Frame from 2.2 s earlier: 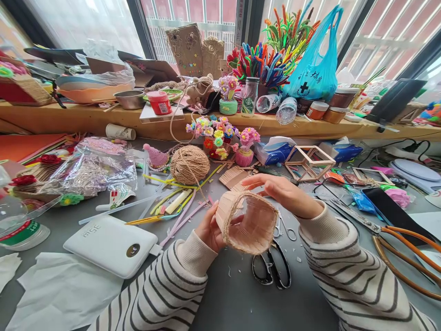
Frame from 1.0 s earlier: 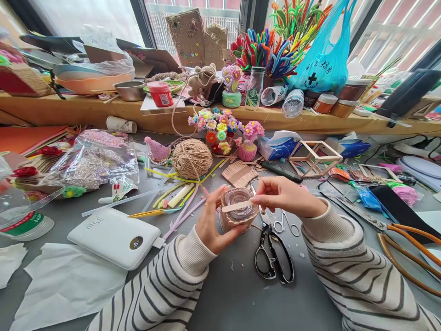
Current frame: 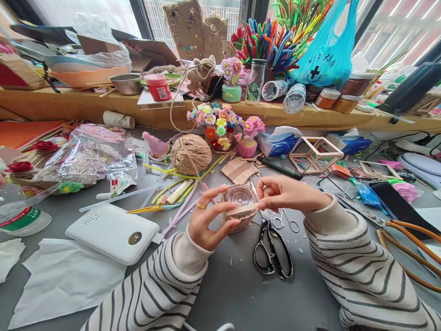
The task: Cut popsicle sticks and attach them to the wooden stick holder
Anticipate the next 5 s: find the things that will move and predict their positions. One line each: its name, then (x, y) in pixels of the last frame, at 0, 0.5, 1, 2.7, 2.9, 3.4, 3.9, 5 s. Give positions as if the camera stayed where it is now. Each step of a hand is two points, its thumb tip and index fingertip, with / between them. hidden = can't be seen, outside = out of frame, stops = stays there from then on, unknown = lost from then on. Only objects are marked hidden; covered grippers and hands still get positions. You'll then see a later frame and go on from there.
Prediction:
wooden stick holder: (239, 206) (240, 206) (237, 207) hidden (199, 187) stops
wooden popsicle stick: (242, 211) (242, 211) (247, 203) (236, 197) (236, 199) (248, 187) (238, 192) (240, 195)
left hand: (233, 220)/(237, 206) (235, 221)/(235, 212) (248, 241)/(226, 183) unknown
right hand: (256, 208)/(262, 201) (255, 206)/(262, 200) (259, 178)/(259, 177) (241, 194)/(242, 199) (240, 196)/(241, 201) (254, 180)/(246, 180) (275, 200)/(272, 196) (294, 222)/(295, 223)

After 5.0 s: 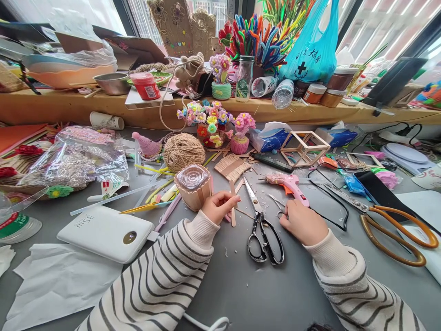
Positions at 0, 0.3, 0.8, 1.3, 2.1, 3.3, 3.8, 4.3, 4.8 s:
wooden popsicle stick: (233, 190) (233, 191) (233, 192) (233, 192) (231, 193) (238, 203) (237, 204) (240, 205) (241, 205)
small silver scissors: (279, 205) (281, 205) (281, 204) (284, 209) (258, 204) (249, 217) stops
left hand: (243, 197)/(238, 204) (243, 198)/(238, 205) (244, 199)/(239, 205) (243, 199)/(239, 206) (236, 196)/(236, 213) (241, 209)/(234, 230) (240, 208)/(233, 230) (242, 209)/(234, 234) (243, 210)/(234, 234)
right hand: (286, 214)/(287, 214) (285, 213)/(287, 210) (287, 214)/(289, 213) (290, 218)/(293, 216) (255, 209)/(256, 223) (246, 233)/(261, 239) stops

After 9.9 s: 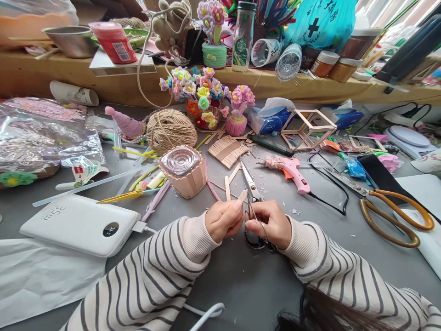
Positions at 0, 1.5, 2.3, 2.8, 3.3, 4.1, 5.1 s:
right hand: (241, 224)/(258, 228) (242, 221)/(260, 229) (238, 220)/(262, 225) (254, 221)/(251, 233) (246, 224)/(260, 231) (244, 225)/(261, 232) (245, 222)/(257, 232)

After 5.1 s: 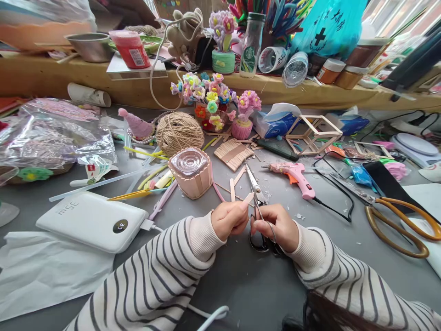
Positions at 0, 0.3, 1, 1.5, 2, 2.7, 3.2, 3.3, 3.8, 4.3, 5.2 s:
right hand: (251, 223)/(262, 234) (245, 225)/(264, 228) (249, 224)/(263, 233) (245, 221)/(266, 229) (244, 223)/(268, 227) (252, 212)/(261, 228) (258, 232)/(255, 234) (258, 233)/(255, 234) (259, 230)/(258, 235) (248, 226)/(267, 232) (252, 228)/(267, 233)

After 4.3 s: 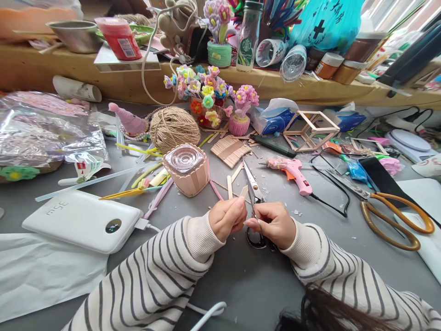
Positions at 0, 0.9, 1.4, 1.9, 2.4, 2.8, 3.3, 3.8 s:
wooden popsicle stick: (243, 193) (243, 193) (243, 193) (236, 186) (236, 185) (242, 191) stops
small silver scissors: (253, 208) (254, 207) (254, 206) (257, 198) (253, 205) stops
left hand: (245, 199)/(235, 222) (244, 199)/(232, 223) (244, 199)/(233, 223) (239, 192)/(247, 195) (240, 191)/(243, 201) (242, 195)/(246, 213) (244, 196)/(238, 216) (243, 196)/(237, 218)
right hand: (244, 223)/(264, 228) (248, 225)/(264, 229) (249, 223)/(260, 227) (252, 212)/(259, 225) (247, 221)/(256, 226) (249, 223)/(259, 226) (249, 222)/(263, 227) (244, 219)/(267, 226)

